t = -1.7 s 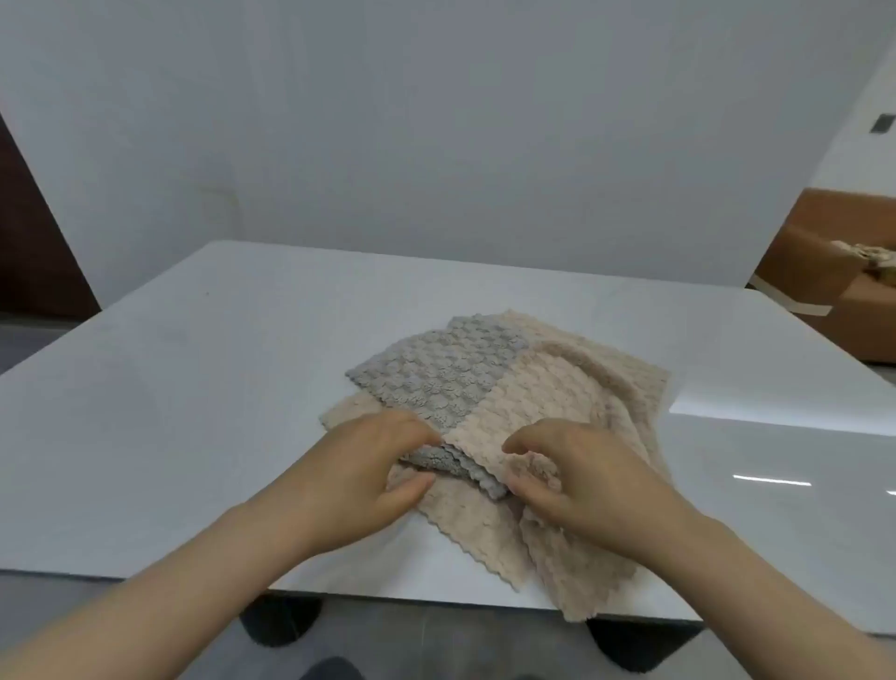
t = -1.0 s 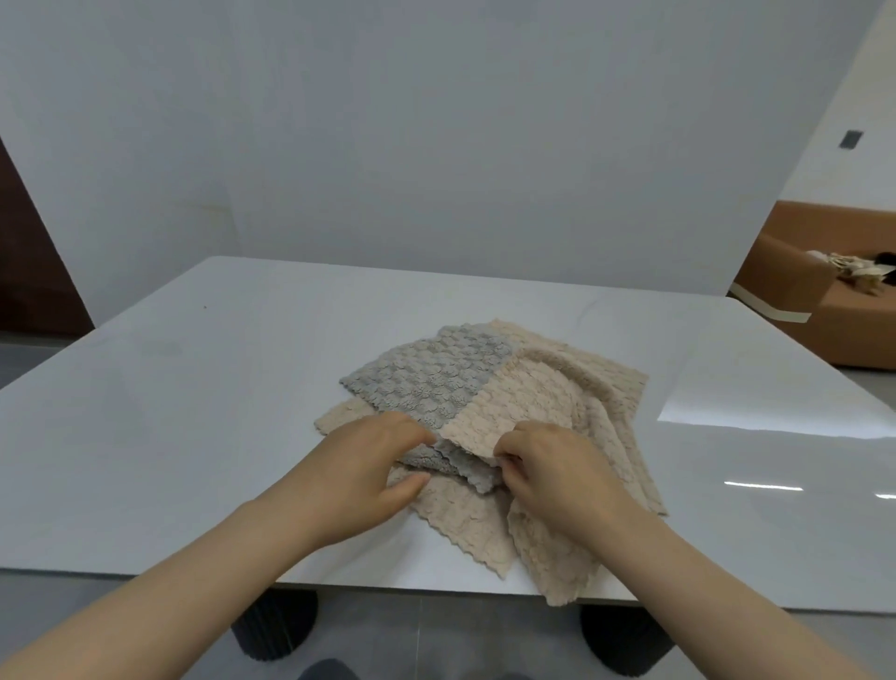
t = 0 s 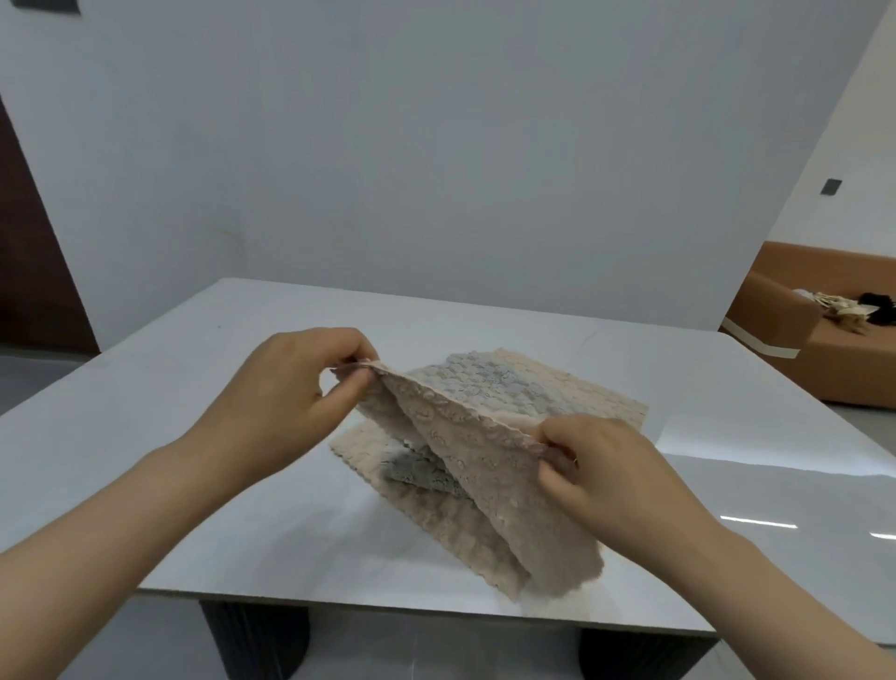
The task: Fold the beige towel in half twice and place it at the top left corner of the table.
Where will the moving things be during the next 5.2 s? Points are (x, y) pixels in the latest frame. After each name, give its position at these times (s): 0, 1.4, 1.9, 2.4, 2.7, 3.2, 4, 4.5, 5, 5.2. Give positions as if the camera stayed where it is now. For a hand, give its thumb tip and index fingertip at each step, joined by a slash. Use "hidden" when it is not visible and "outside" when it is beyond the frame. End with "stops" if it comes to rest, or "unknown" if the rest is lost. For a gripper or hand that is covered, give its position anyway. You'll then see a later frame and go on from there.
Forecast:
beige textured towel: (497, 470) (438, 372) (426, 414) (412, 425) (434, 430) (406, 425) (397, 442) (385, 452) (383, 453) (374, 439)
left hand: (372, 366)/(375, 379) (270, 178)/(285, 199) (336, 206)/(361, 215) (423, 223)/(442, 242) (436, 249)/(453, 255) (419, 263)/(442, 259) (433, 282)/(433, 278) (417, 263)/(440, 277) (414, 266)/(424, 287) (389, 245)/(395, 268)
right hand: (546, 459)/(574, 476) (603, 235)/(608, 256) (558, 242)/(542, 246) (499, 263)/(487, 275) (473, 299)/(466, 256) (474, 269)/(457, 271) (434, 287)/(447, 289) (432, 285)/(445, 285) (427, 290)/(440, 295) (451, 310)/(466, 317)

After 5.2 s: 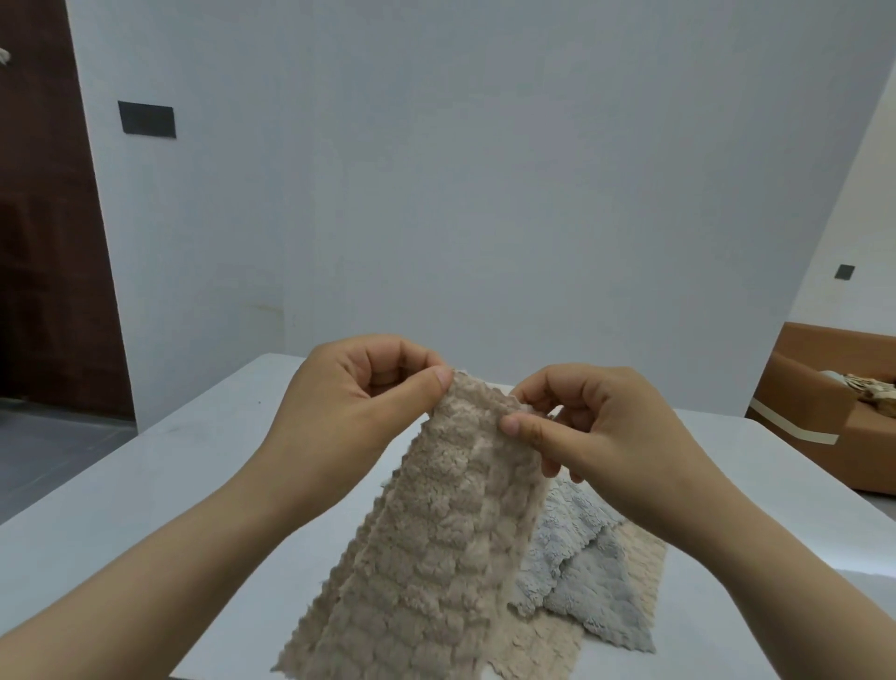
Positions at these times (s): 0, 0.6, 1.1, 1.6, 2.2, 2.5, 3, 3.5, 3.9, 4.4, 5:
beige textured towel: (431, 540) (425, 514) (436, 513) (414, 547) (438, 563) (446, 558) (472, 527) (487, 512) (480, 517) (463, 523) (443, 549)
left hand: (448, 367)/(452, 386) (396, 358)/(395, 372) (391, 352)/(391, 367) (453, 388)/(457, 405) (435, 479)/(423, 474) (431, 508)/(425, 511) (414, 558)/(364, 577) (379, 587)/(325, 614) (347, 558)/(311, 610) (310, 523)/(325, 535) (298, 509)/(291, 495)
right hand: (497, 421)/(510, 428) (523, 419)/(526, 430) (534, 420)/(534, 397) (465, 412)/(458, 411) (478, 401)/(474, 413) (486, 394)/(482, 404) (517, 360)/(514, 370) (551, 358)/(548, 368) (572, 388)/(566, 398) (590, 421)/(582, 425) (593, 475)/(587, 476)

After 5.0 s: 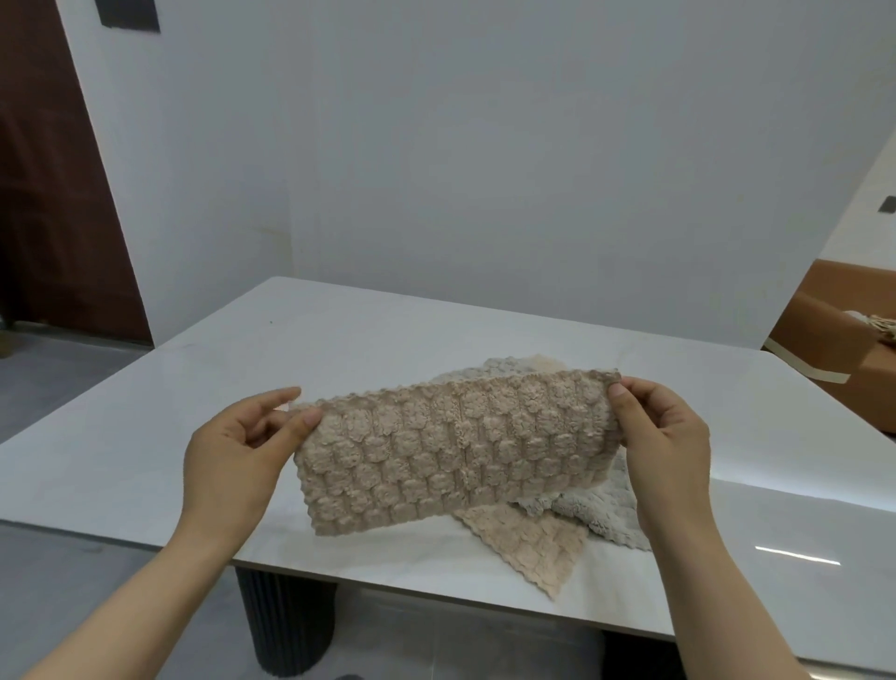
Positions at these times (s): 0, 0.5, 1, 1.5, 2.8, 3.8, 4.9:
beige textured towel: (459, 449) (458, 464) (454, 455) (440, 474) (438, 529) (413, 533) (365, 518)
left hand: (315, 409)/(307, 395) (314, 392)/(314, 421) (311, 394)/(301, 436) (376, 389)/(362, 431) (414, 429)/(420, 444) (400, 443)/(409, 451) (314, 439)/(320, 452)
right hand: (614, 383)/(609, 384) (614, 397)/(606, 402) (603, 386)/(598, 396) (519, 400)/(517, 409) (447, 442)/(452, 450) (417, 449)/(424, 455) (411, 467)/(425, 452)

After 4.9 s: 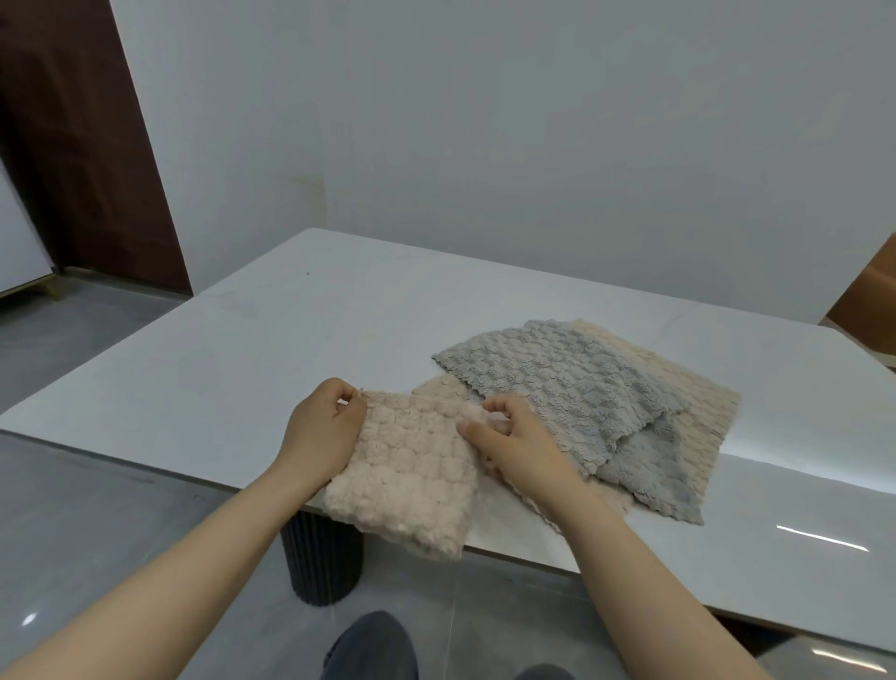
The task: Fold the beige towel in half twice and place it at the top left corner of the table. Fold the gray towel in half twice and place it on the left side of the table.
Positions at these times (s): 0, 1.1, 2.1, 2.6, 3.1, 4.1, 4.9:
beige textured towel: (409, 470) (400, 471) (395, 476) (354, 416) (281, 305) (261, 291) (258, 290)
left hand: (359, 389)/(364, 402) (368, 453)/(377, 433) (367, 485)/(377, 440) (312, 428)/(325, 386) (243, 305)/(258, 282) (219, 278)/(225, 269) (343, 328)/(356, 310)
right hand: (457, 423)/(470, 409) (435, 523)/(426, 482) (432, 503)/(422, 443) (386, 432)/(377, 392) (302, 315)/(306, 289) (268, 290)/(284, 270) (417, 340)/(412, 321)

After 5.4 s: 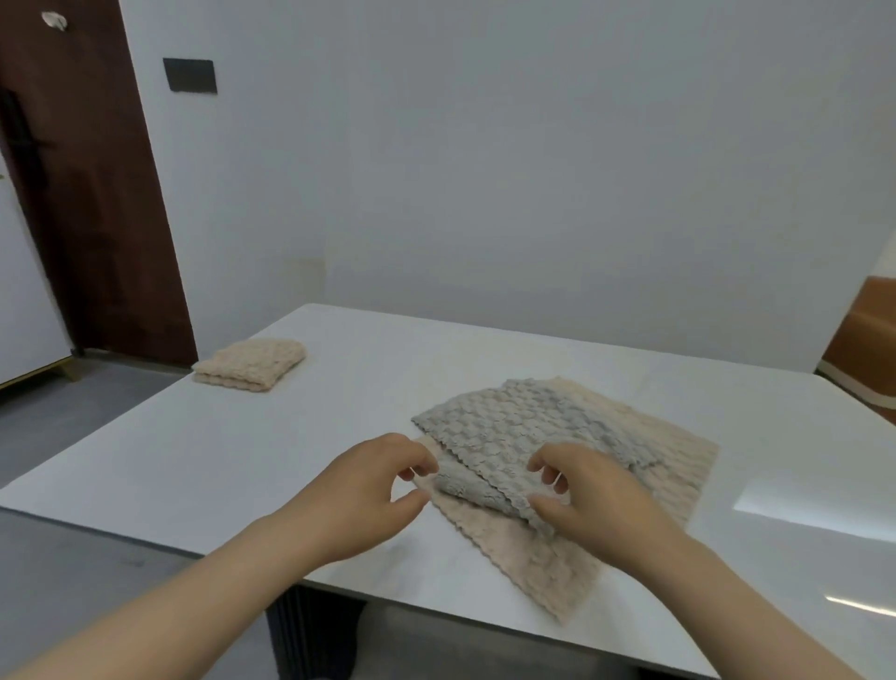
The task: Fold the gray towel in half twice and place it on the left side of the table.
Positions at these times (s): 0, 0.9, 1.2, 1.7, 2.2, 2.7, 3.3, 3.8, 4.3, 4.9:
gray textured towel: (529, 432) (536, 427) (540, 419) (537, 416) (531, 415) (539, 405) (537, 382) (475, 483) (471, 479) (472, 502)
left hand: (434, 480)/(448, 462) (500, 491)/(505, 461) (533, 475)/(536, 438) (524, 453)/(524, 467) (489, 461)/(487, 479) (440, 457)/(444, 477) (358, 349)/(355, 376) (330, 318)/(320, 349) (362, 345)/(362, 381) (431, 413)/(445, 414)
right hand: (524, 484)/(520, 458) (548, 479)/(547, 495) (549, 463)/(545, 470) (580, 440)/(575, 448) (589, 405)/(588, 404) (607, 359)/(597, 357) (670, 280)/(664, 288) (647, 310)/(644, 320) (596, 358)/(593, 367) (501, 410)/(502, 407)

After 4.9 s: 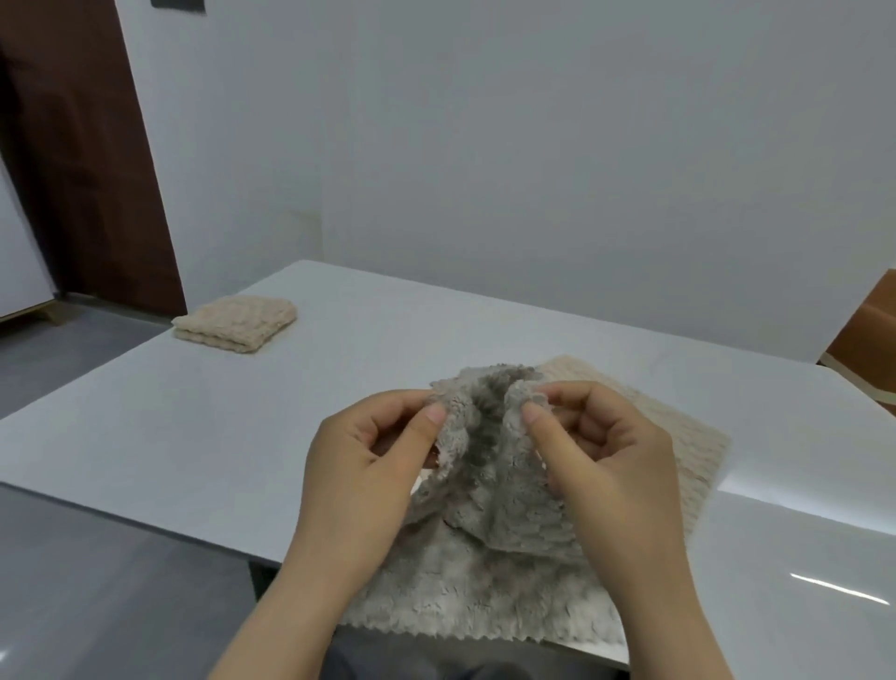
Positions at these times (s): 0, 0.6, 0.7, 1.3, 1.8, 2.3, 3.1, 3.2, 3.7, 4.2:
gray textured towel: (483, 512) (472, 551) (471, 553) (464, 562) (462, 563) (462, 567) (454, 572) (449, 564) (423, 526) (443, 506)
left hand: (439, 402)/(456, 405) (457, 430)/(467, 421) (457, 430)/(470, 422) (454, 441)/(453, 430) (452, 443)/(470, 439) (455, 456)/(472, 447) (444, 442)/(452, 453) (435, 431)/(438, 439) (378, 393)/(391, 407) (337, 357)/(357, 365)
right hand: (524, 405)/(525, 402) (484, 433)/(477, 417) (508, 410)/(474, 416) (465, 439)/(472, 454) (460, 442)/(472, 456) (457, 448)/(473, 461) (459, 455)/(472, 464) (470, 459)/(480, 464) (531, 442)/(535, 452) (563, 391)/(566, 370)

